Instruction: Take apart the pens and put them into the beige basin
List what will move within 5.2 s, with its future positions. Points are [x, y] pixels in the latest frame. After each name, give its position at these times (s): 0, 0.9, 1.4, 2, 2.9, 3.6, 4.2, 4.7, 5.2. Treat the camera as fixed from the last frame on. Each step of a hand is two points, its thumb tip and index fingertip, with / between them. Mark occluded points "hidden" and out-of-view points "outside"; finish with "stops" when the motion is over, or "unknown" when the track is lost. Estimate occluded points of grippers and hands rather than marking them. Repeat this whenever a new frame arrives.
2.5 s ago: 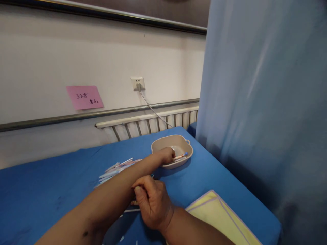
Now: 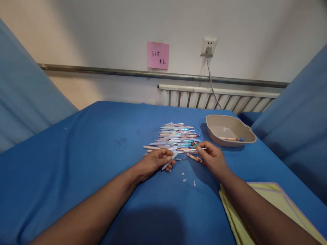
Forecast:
light blue pen grip section: [170, 161] [169, 159] [175, 168] [172, 162] [176, 188] [174, 181] [150, 154] [149, 159] [148, 157]
white ink refill: [191, 150] [190, 154] [187, 160] [192, 155] [185, 176] [188, 166] [191, 154] stops
left hand: [175, 158]/[173, 158] [172, 162]/[170, 161] [175, 168]/[173, 168] [173, 163]/[171, 163] [183, 180]/[184, 180] [180, 181]/[180, 181] [155, 157]/[157, 155] [150, 162]/[148, 160] [150, 161]/[148, 159]
right hand: [196, 147]/[196, 152] [194, 152]/[194, 156] [191, 157]/[192, 162] [196, 152]/[198, 157] [182, 171]/[181, 177] [184, 168]/[188, 173] [198, 149]/[199, 157] stops

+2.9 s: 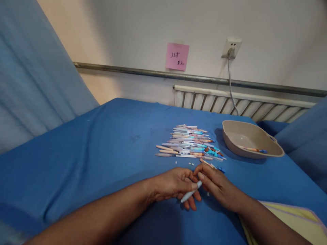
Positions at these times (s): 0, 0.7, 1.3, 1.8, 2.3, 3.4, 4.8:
light blue pen grip section: [191, 192] [189, 184] [164, 152] [162, 156] [161, 155] [163, 154] [172, 139]
white ink refill: [201, 181] [206, 171] [208, 158] [207, 159] [207, 160] [204, 160] [205, 156]
left hand: [200, 185]/[199, 185] [196, 185]/[195, 185] [169, 156]/[171, 154] [163, 160]/[161, 158] [163, 160]/[161, 157] [168, 158]/[167, 155] [176, 141]/[179, 143]
right hand: [198, 175]/[196, 181] [201, 172]/[204, 178] [216, 153]/[217, 163] [215, 153]/[216, 164] [214, 154]/[215, 164] [210, 154]/[211, 162] [211, 150]/[211, 159]

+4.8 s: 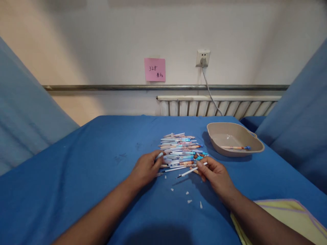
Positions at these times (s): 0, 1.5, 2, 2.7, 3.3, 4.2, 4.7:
light blue pen grip section: [159, 156] [162, 149] [160, 147] [161, 147] [161, 143] [163, 142] [162, 139]
left hand: [164, 157]/[167, 158] [164, 150]/[165, 153] [164, 148]/[167, 149] [164, 148]/[168, 149] [164, 143]/[167, 144] [164, 144]/[170, 142] [164, 140]/[168, 135]

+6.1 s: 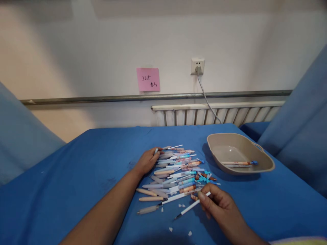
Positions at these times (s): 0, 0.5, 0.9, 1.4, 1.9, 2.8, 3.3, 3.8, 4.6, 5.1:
light blue pen grip section: [156, 151] [151, 153] [176, 204] [177, 210] [177, 216] outside outside [171, 228] [171, 226] [178, 211]
white ink refill: [192, 206] [200, 196] [209, 195] [202, 203] [203, 202] [193, 231] [192, 230] [183, 206] [182, 205] [186, 205]
orange patterned pen barrel: [194, 197] [194, 197] [194, 197] [194, 197] [194, 197] [194, 197] [194, 197] [194, 197] [200, 202] [199, 201]
left hand: [161, 152]/[164, 150] [158, 155]/[159, 152] [181, 208]/[183, 212] [183, 221]/[183, 217] [185, 225]/[184, 224] [191, 236]/outside [193, 240]/[195, 241] [182, 212]/[188, 212] [182, 213]/[186, 212] [183, 216]/[181, 212]
right hand: [199, 194]/[203, 206] [207, 185]/[209, 198] [216, 188]/[216, 196] [210, 195]/[213, 204] [211, 195]/[216, 203] [196, 228]/[194, 239] [197, 229]/[185, 220] [216, 181]/[216, 183] [205, 206]/[204, 204] [204, 208]/[198, 204]

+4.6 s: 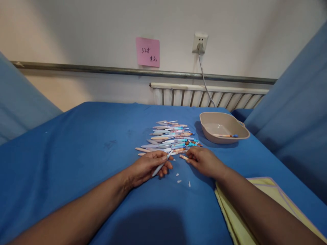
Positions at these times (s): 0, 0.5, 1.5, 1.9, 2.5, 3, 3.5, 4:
light blue pen grip section: [160, 166] [166, 158] [169, 166] [169, 169] [169, 171] [168, 171] [171, 172] [167, 160]
orange patterned pen barrel: [184, 158] [183, 154] [181, 163] [180, 166] [178, 171] [181, 170] [178, 171] [179, 155]
left hand: [170, 158]/[172, 160] [170, 159]/[168, 160] [176, 170]/[175, 169] [177, 173]/[177, 172] [174, 176]/[176, 166] [175, 175]/[178, 165] [175, 177]/[178, 167] [172, 160]/[173, 159]
right hand: [187, 160]/[187, 159] [186, 157]/[182, 156] [182, 166]/[178, 165] [180, 169]/[177, 170] [178, 170]/[181, 176] [177, 172]/[178, 172] [177, 172]/[182, 180] [200, 160]/[200, 158]

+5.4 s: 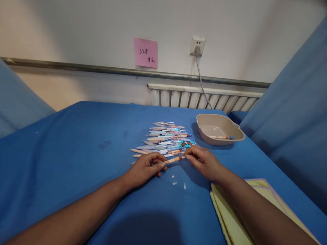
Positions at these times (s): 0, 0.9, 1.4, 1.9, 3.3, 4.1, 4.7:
light blue pen grip section: [163, 163] [165, 170] [163, 167] [167, 172] [213, 121] [208, 130] [216, 133]
orange patterned pen barrel: [175, 160] [177, 166] [175, 160] [177, 164] [222, 118] [219, 130] [227, 133]
brown pen clicker top: [185, 157] [185, 163] [184, 155] [189, 155] [233, 113] [231, 130] [236, 133]
left hand: [168, 165]/[167, 164] [170, 168]/[172, 171] [168, 164]/[169, 167] [173, 171]/[174, 174] [217, 123]/[215, 124] [213, 132]/[211, 131] [201, 126]/[203, 125]
right hand: [187, 157]/[186, 160] [183, 157]/[182, 162] [187, 154]/[187, 154] [178, 165]/[181, 159] [175, 181]/[175, 174] [174, 182]/[173, 175] [185, 150]/[186, 154]

